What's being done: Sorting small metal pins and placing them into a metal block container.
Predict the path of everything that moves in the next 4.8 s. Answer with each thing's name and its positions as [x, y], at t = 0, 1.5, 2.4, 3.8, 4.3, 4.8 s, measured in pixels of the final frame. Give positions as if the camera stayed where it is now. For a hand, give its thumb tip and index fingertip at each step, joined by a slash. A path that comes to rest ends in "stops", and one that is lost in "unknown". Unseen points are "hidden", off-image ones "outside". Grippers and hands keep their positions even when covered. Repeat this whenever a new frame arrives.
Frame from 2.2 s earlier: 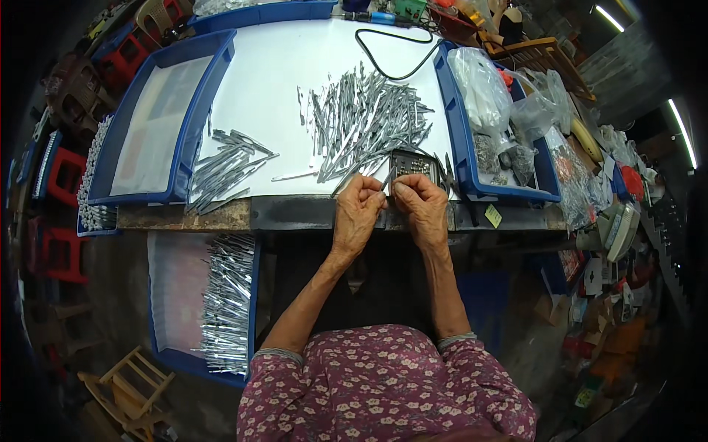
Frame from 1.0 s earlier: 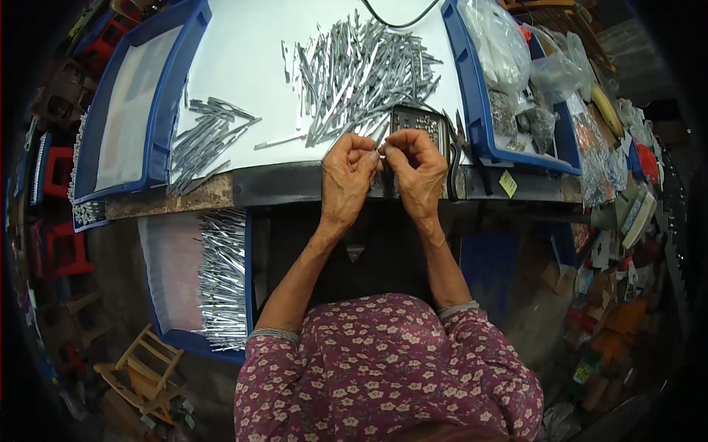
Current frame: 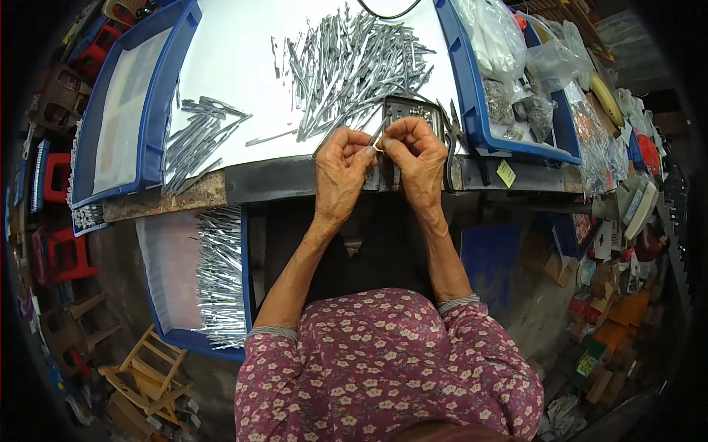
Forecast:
left hand: [372, 150]/[371, 145] [372, 149]/[371, 145] [361, 145]/[365, 144] stops
right hand: [387, 140]/[389, 133] [384, 138]/[394, 126] [423, 124]/[422, 115] [386, 137]/[387, 133] [374, 143]/[380, 132] [375, 140]/[381, 126]

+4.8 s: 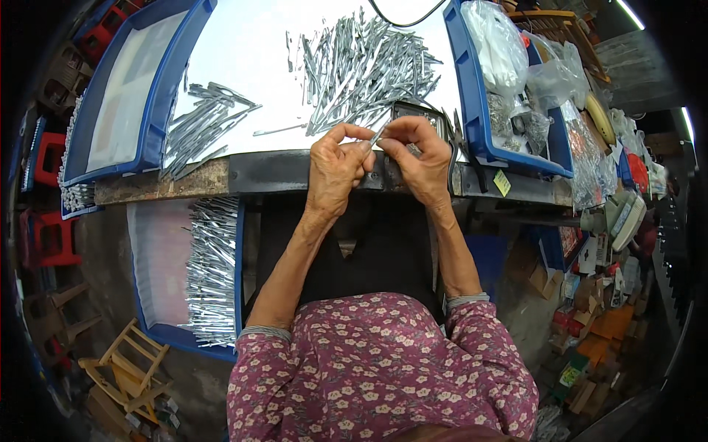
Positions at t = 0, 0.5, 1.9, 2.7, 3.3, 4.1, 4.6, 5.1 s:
thin silver metal strip: [377, 135] [360, 126] [351, 124] hidden hidden hidden hidden hidden
thin silver metal strip: hidden hidden hidden hidden hidden [277, 130] [351, 140] [370, 130]
left hand: [369, 143]/[372, 140] [356, 135]/[358, 131] [344, 130]/[348, 129] [346, 90]/[345, 72] [213, 157]/[215, 145] [260, 145]/[264, 136] [337, 160]/[340, 146] [362, 154]/[367, 143]
right hand: [384, 141]/[391, 128] [368, 126]/[378, 108] [355, 119]/[366, 97] [376, 120]/[378, 100] [359, 129]/[359, 111] [435, 134]/[432, 129] [415, 134]/[420, 133] [425, 129]/[428, 129]

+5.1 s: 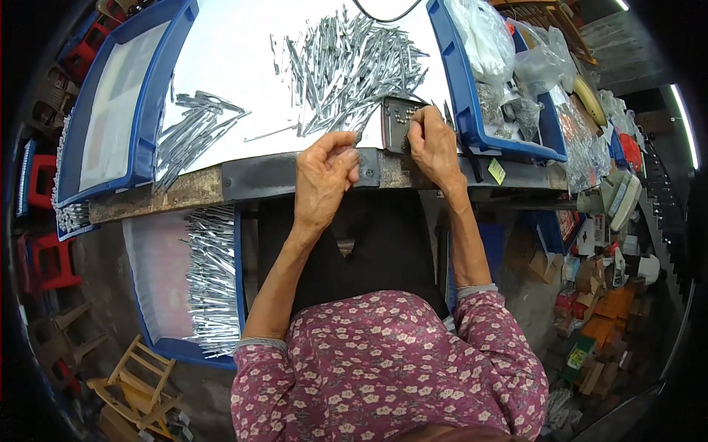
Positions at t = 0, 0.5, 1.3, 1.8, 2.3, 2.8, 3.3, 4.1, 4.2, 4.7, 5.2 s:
thin silver metal strip: [362, 127] [380, 124] [386, 128] [390, 129] [396, 131] [381, 123] [382, 124] [375, 127] stops
left hand: [356, 152]/[359, 141] [375, 140]/[378, 133] [381, 144]/[381, 142] [379, 142]/[383, 144] [380, 144]/[380, 139] [370, 136]/[378, 141] [378, 138]/[376, 140] [372, 138]/[372, 132] stops
right hand: [416, 122]/[420, 122] [400, 127]/[396, 122] [393, 135]/[393, 130] [396, 136]/[400, 134] [398, 139]/[404, 133] [428, 121]/[425, 119] [403, 118]/[407, 113] [398, 120]/[401, 118] [389, 126]/[391, 125] [378, 135]/[383, 126] [382, 133]/[390, 117]

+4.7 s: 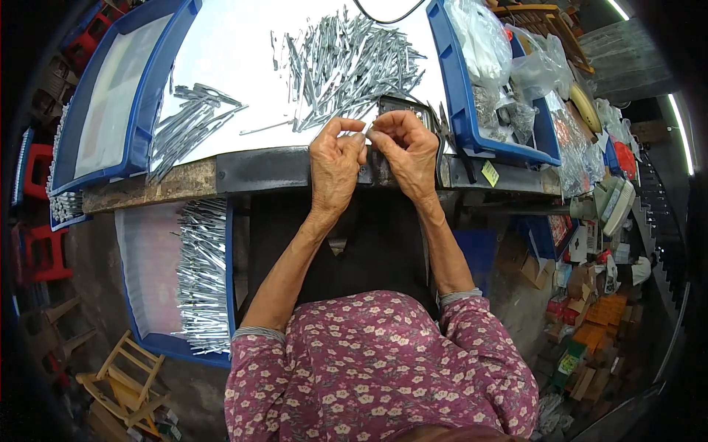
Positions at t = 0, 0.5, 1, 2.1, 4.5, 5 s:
thin silver metal strip: [368, 128] [371, 126] [349, 116] [335, 110] hidden hidden
left hand: [364, 136]/[364, 128] [361, 134]/[364, 130] [341, 125]/[346, 123] [324, 118]/[328, 113] [219, 128]/[219, 121] [242, 127]/[247, 120]
right hand: [372, 133]/[377, 125] [376, 131]/[385, 116] [356, 119]/[362, 104] [348, 103]/[343, 100] [418, 117]/[419, 119] [400, 121]/[397, 116]

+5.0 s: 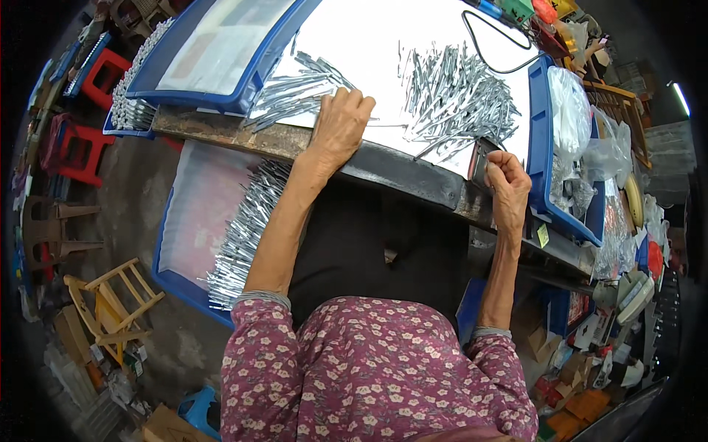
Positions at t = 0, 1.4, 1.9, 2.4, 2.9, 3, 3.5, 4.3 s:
thin silver metal strip: hidden [395, 112] [440, 154] [429, 139] [447, 144] [449, 145] [450, 155] [449, 157]
left hand: [353, 115]/[361, 110] [373, 116]/[376, 114] [429, 156]/[435, 133] [439, 138]/[427, 124] [444, 141]/[443, 141] [446, 146]/[446, 146] [446, 158]/[446, 152] [445, 162]/[443, 158]
right hand: [491, 164]/[490, 159] [472, 163]/[469, 154] [458, 153]/[454, 143] [450, 170]/[444, 162] [463, 160]/[459, 149] [462, 157]/[460, 146] [457, 158]/[458, 153] [457, 160]/[460, 160]

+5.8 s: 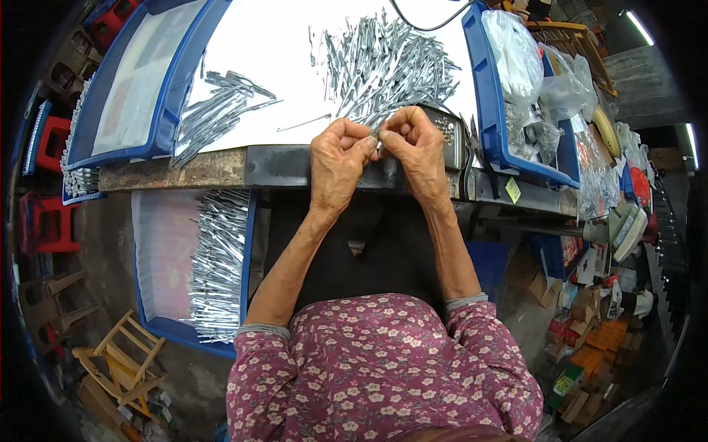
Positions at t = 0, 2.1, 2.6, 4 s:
right hand: [383, 132]/[391, 127] [438, 127]/[440, 124] [436, 130]/[438, 128] [390, 145]/[391, 137]

